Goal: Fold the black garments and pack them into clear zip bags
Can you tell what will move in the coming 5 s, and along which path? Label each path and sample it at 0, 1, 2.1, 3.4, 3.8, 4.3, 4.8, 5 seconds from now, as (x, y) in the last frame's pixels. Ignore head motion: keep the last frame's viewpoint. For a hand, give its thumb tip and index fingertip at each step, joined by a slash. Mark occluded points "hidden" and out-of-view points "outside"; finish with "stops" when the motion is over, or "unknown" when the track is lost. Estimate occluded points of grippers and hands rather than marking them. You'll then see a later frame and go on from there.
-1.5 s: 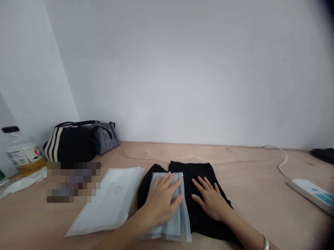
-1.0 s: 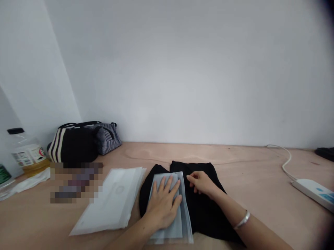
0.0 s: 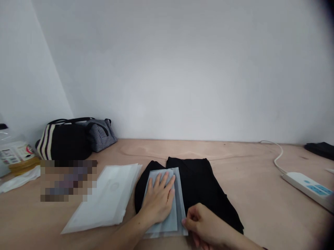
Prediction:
black balaclava: (190, 194) (190, 194) (190, 194) (181, 194) (185, 196) (185, 193) stops
left hand: (173, 190)/(176, 177) (166, 195)/(164, 180) (108, 182)/(108, 176) (170, 213)/(164, 187) (196, 182)/(189, 168) (172, 165)/(169, 154) (162, 161)/(161, 156) (160, 159)/(159, 155)
right hand: (183, 217)/(187, 223) (198, 171)/(196, 168) unknown

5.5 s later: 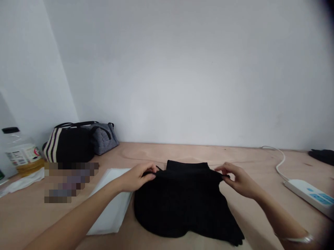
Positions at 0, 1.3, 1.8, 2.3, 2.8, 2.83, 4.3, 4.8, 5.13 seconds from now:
black balaclava: (184, 203) (180, 188) (174, 155) (172, 155) (174, 175) (174, 182) (177, 210) (175, 212) (180, 209)
stack of black balaclavas: (184, 201) (180, 190) (174, 156) stops
left hand: (155, 177)/(156, 176) (155, 210)/(166, 195) (166, 167)/(163, 162) (161, 163)/(161, 159) (155, 189)/(158, 193) (155, 197)/(158, 200) (166, 211)/(164, 190) (138, 247)/outside (144, 211)/(142, 218)
right hand: (225, 177)/(216, 172) (195, 220)/(191, 203) (182, 170)/(181, 164) (188, 165)/(187, 166) (210, 201)/(199, 197) (210, 207)/(200, 202) (189, 203)/(186, 186) outside (236, 231)/(219, 222)

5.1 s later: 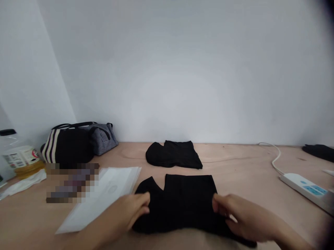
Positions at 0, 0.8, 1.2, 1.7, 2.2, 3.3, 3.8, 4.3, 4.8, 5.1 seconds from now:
black balaclava: (182, 204) (179, 189) (178, 188) (183, 188) (190, 188) (176, 186) (178, 186) (181, 194) (178, 194) (191, 187)
left hand: (147, 207)/(145, 214) (170, 190)/(167, 177) (150, 189)/(153, 175) (153, 177)/(153, 163) (190, 210)/(187, 184) (176, 206)/(170, 174) (180, 209)/(176, 181) (170, 182)/(167, 172) (175, 193)/(175, 179) (146, 180)/(144, 179)
right hand: (235, 222)/(219, 215) (189, 193)/(189, 179) (170, 196)/(168, 180) (162, 198)/(162, 180) (204, 187)/(207, 173) (182, 201)/(176, 178) (187, 202)/(179, 184) (191, 179)/(189, 175) (181, 201)/(174, 186) (190, 183)/(197, 181)

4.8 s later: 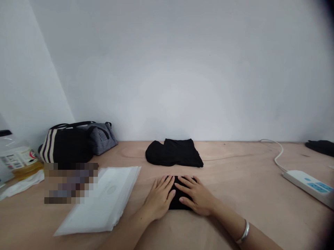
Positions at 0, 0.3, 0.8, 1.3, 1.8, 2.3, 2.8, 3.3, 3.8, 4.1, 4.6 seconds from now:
black balaclava: (178, 193) (192, 186) (194, 186) (199, 182) (191, 188) (192, 190) (187, 213) (183, 209) (181, 204) (181, 200) (180, 194)
frosted zip bag with logo: (102, 199) (101, 199) (101, 194) (164, 195) (163, 195) (164, 193) (173, 185) (175, 185) (176, 186) (176, 186) (177, 189)
left hand: (175, 192)/(175, 178) (145, 180)/(143, 178) (125, 176)/(122, 182) (177, 184)/(177, 189) (174, 185)/(177, 189) (175, 182)/(178, 187) (183, 195)/(186, 197) (182, 230)/(186, 199) (173, 219)/(183, 198) (173, 211)/(181, 198) (168, 203)/(175, 206)
right hand: (181, 201)/(174, 185) (191, 182)/(198, 179) (189, 209)/(183, 179) (192, 188)/(189, 175) (185, 186)/(179, 182) (179, 196)/(175, 183) (196, 199)/(198, 193) (195, 226)/(184, 195) (196, 215)/(187, 197) (194, 205)/(188, 200) (197, 197)/(195, 200)

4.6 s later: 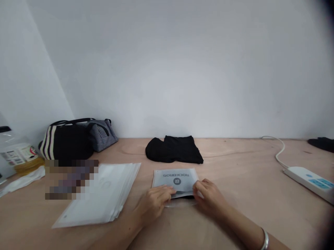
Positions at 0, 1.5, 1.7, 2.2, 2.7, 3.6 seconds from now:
black balaclava: (179, 189) (181, 185) (180, 184) (208, 193) (220, 186) (241, 175)
frosted zip bag with logo: (176, 185) (181, 185) (181, 184) (208, 193) (221, 186) (243, 176)
left hand: (167, 198)/(175, 202) (179, 192)/(178, 177) (178, 192)/(178, 177) (163, 178)/(164, 173) (170, 184)/(167, 170) (163, 161)/(167, 162)
right hand: (196, 193)/(195, 195) (179, 191)/(175, 174) (179, 191)/(175, 175) (196, 204)/(189, 184) unknown

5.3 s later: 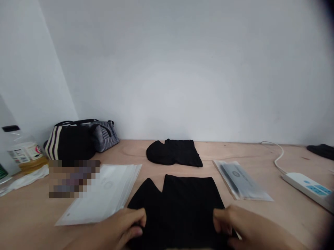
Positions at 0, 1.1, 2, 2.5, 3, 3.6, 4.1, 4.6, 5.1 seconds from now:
black balaclava: (180, 212) (176, 191) (182, 189) (194, 190) (179, 189) (179, 191) (177, 190) (179, 193) (189, 194)
left hand: (138, 227)/(141, 231) (159, 183)/(158, 175) (159, 176)/(155, 161) (192, 212)/(193, 187) (167, 218)/(155, 183) (179, 212)/(180, 177) (176, 215)/(176, 188) (171, 189)/(174, 179) (126, 176)/(123, 179)

